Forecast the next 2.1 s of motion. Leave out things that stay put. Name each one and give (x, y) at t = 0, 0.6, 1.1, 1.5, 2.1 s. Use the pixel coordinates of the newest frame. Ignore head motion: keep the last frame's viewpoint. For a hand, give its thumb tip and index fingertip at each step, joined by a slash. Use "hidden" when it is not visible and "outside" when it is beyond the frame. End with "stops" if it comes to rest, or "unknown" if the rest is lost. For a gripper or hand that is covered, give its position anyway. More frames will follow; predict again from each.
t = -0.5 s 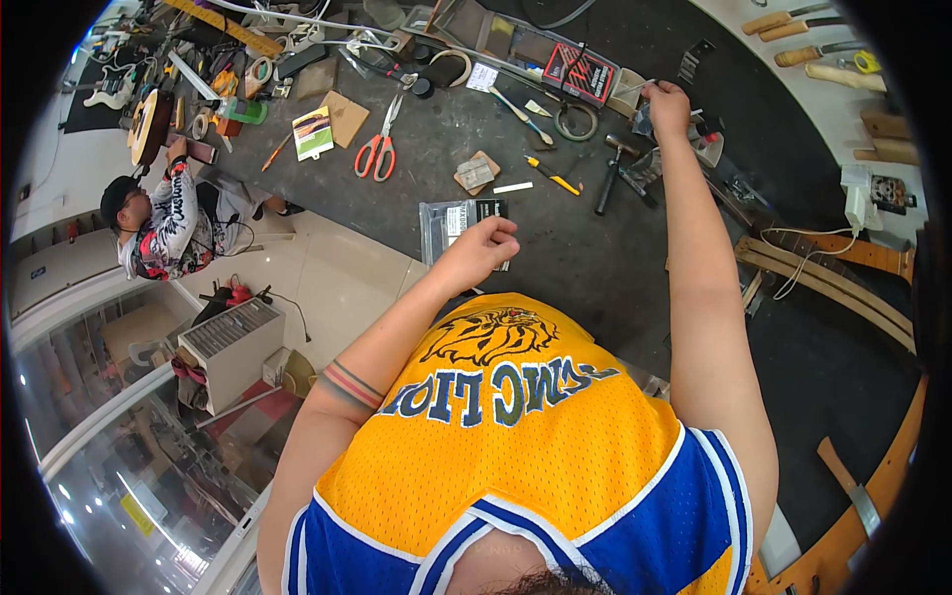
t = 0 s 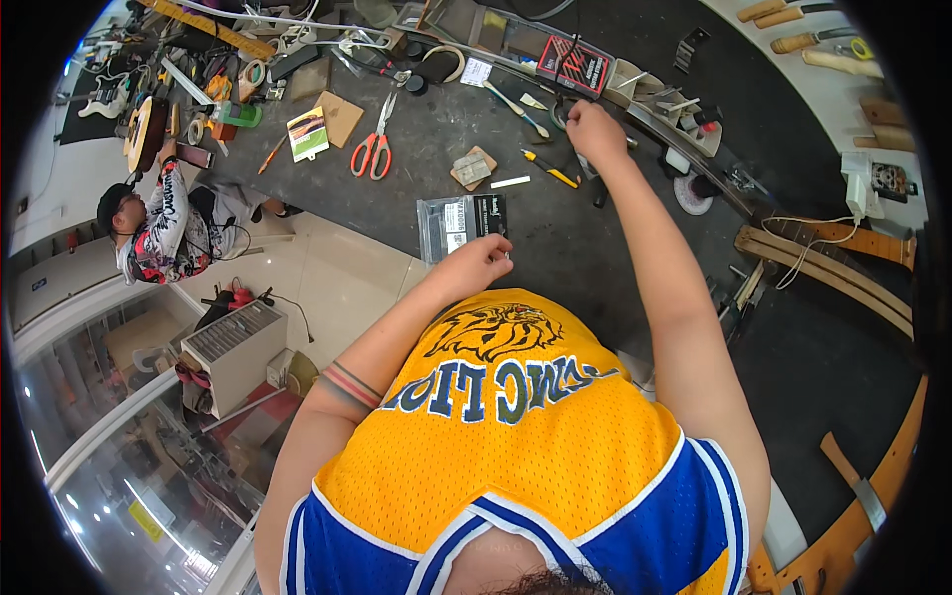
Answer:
yellow utility knife: (552, 170) (641, 131) (634, 74) stops
small crumpled grey cloth: (649, 172) (649, 172) (625, 123) (493, 271) hidden
left hand: (506, 260)/(504, 246) (490, 276)/(490, 259) (508, 271)/(509, 253) (514, 238)/(525, 222) (488, 263)/(490, 237)
right hand: (569, 119)/(575, 113) (634, 124)/(640, 130) (641, 111)/(638, 91) (500, 263)/(500, 226) (484, 250)/(470, 245)

